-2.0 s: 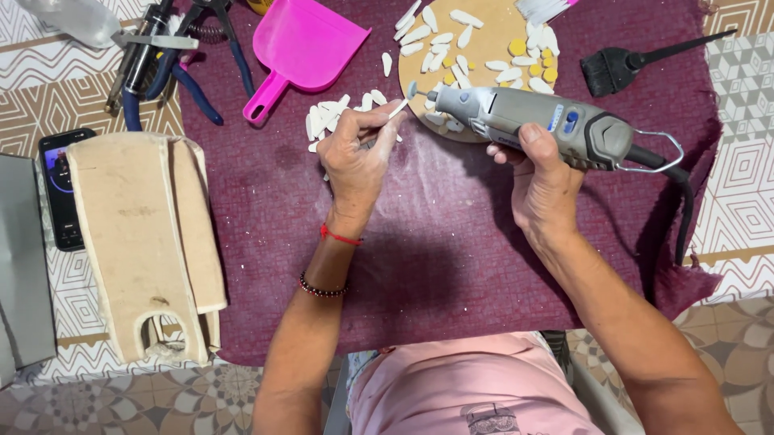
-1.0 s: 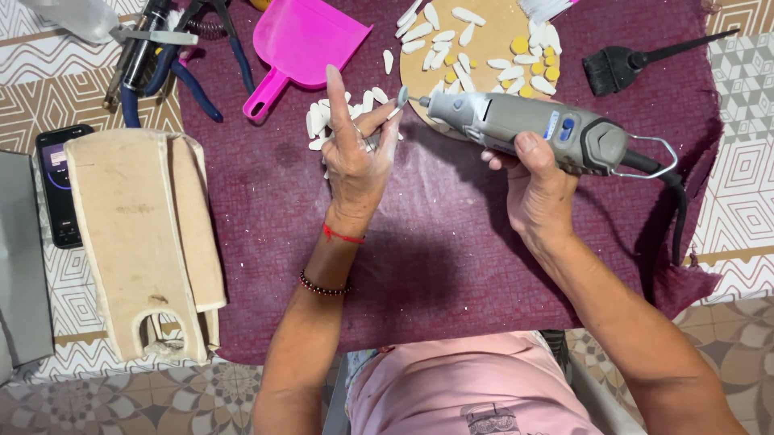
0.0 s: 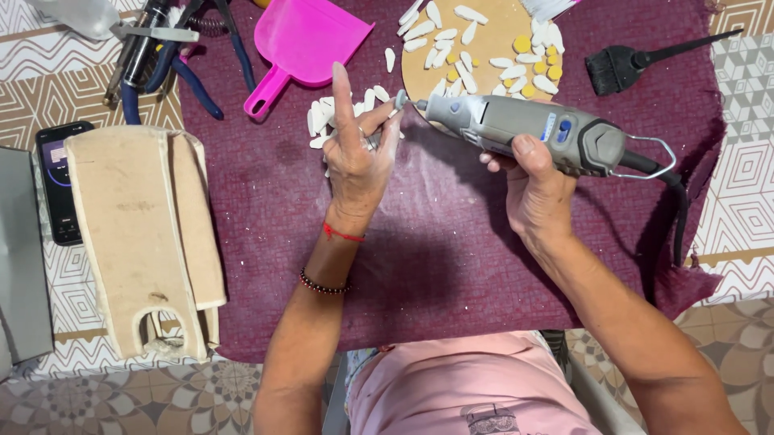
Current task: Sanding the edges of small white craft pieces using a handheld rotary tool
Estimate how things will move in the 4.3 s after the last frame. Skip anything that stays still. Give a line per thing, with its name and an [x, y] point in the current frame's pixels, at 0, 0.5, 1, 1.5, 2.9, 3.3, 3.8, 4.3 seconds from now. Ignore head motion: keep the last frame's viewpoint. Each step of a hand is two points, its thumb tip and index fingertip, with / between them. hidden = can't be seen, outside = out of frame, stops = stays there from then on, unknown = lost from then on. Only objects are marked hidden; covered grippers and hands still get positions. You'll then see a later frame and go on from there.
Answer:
gray rotary tool: [530, 130] [540, 123] [546, 116] [546, 119] [547, 115] [548, 116] [543, 117] [540, 119]
left hand: [399, 107]/[337, 81] [397, 104]/[339, 79] [405, 118]/[376, 83] [394, 111]/[387, 98] [400, 115]/[389, 77] [404, 122]/[395, 98] stops
right hand: [517, 140]/[513, 133] [530, 131]/[527, 117] [543, 107]/[533, 113] [544, 110]/[535, 112] [544, 121]/[537, 110] [542, 113]/[534, 115] [537, 111]/[529, 112] [537, 110]/[524, 114]

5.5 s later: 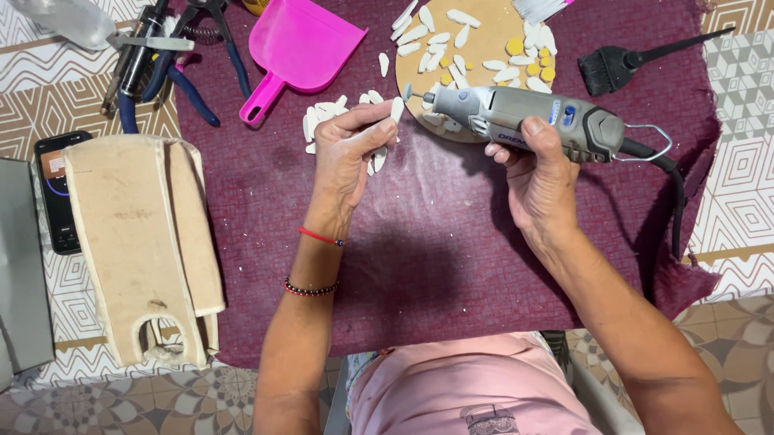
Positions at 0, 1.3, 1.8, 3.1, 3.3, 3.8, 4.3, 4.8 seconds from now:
gray rotary tool: [532, 120] [532, 120] [540, 113] [557, 109] [585, 99] [634, 88] [644, 84] [628, 87]
small white petal-shaped piece: [397, 110] [395, 110] [387, 110] [405, 176] [404, 176] hidden hidden hidden
left hand: [395, 125]/[391, 106] [395, 124]/[390, 106] [385, 126]/[386, 87] [404, 154]/[410, 157] [411, 185]/[410, 168] [418, 110]/[406, 114] [470, 97]/[447, 73] [473, 100]/[454, 63]
right hand: [527, 114]/[520, 117] [529, 114]/[520, 116] [540, 114]/[535, 110] [559, 112]/[554, 101] [586, 102]/[575, 90] [651, 84]/[643, 80] [651, 81]/[643, 77] [626, 84]/[619, 81]

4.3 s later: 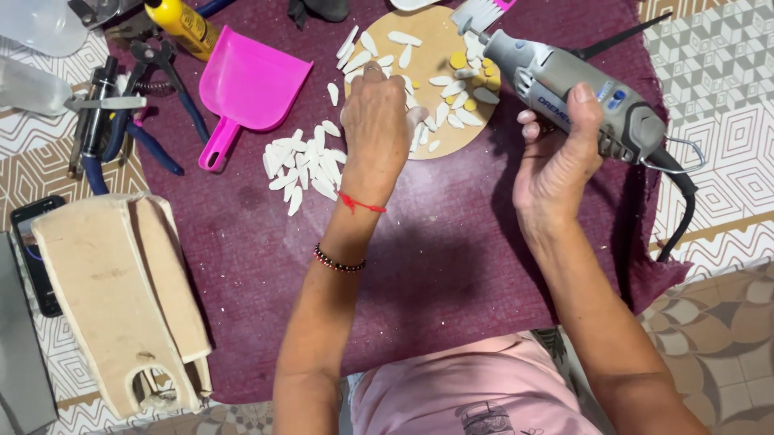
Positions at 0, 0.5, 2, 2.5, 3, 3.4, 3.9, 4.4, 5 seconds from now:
gray rotary tool: [574, 93] [562, 96] [477, 145] [475, 160] [467, 165] [464, 163] [464, 166] [459, 169] [458, 169]
long white petal-shaped piece: [407, 98] [411, 96] [277, 145] [338, 159] [333, 164] [335, 161] [333, 162] [336, 154] [335, 155]
left hand: [423, 114]/[396, 94] [426, 117]/[401, 85] [292, 143]/[273, 132] [350, 155]/[341, 162] [346, 156]/[337, 169] [346, 156]/[336, 168] [343, 156]/[334, 168] [339, 160]/[332, 167] [338, 161]/[333, 169]
right hand: [577, 92]/[575, 84] [557, 95]/[555, 90] [471, 149]/[479, 136] [469, 170]/[492, 123] [463, 174]/[480, 124] [458, 174]/[479, 124] [460, 177]/[475, 127] [454, 180]/[468, 134] [455, 181]/[466, 135]

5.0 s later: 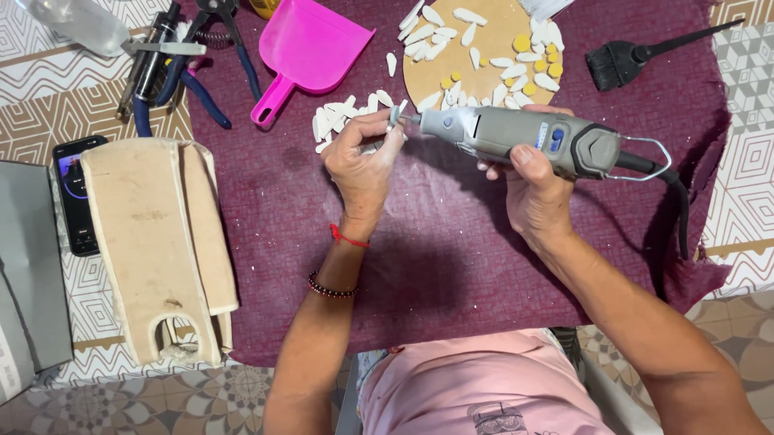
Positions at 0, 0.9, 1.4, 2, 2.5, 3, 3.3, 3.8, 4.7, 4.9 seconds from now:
gray rotary tool: [522, 139] [517, 142] [522, 138] [524, 135] [548, 114] [530, 123] [529, 121] [530, 125] [515, 126] [513, 125]
long white petal-shaped piece: [398, 112] [400, 112] [399, 112] [395, 121] [406, 123] [408, 128] [403, 130] [413, 121] stops
left hand: [396, 122]/[391, 129] [401, 118]/[396, 127] [397, 121]/[393, 128] [401, 119]/[394, 128] [409, 132]/[400, 106] [407, 137]/[402, 114] [399, 128]/[395, 113] [412, 126]/[397, 96] [415, 129]/[407, 116] [415, 129]/[407, 116]
right hand: [521, 148]/[533, 107] [515, 153]/[527, 108] [522, 146]/[530, 108] [519, 140]/[521, 113] [552, 119]/[534, 109] [530, 123]/[515, 116] [530, 132]/[515, 123] [545, 128]/[519, 115] [515, 135]/[504, 132] [516, 135]/[505, 131]

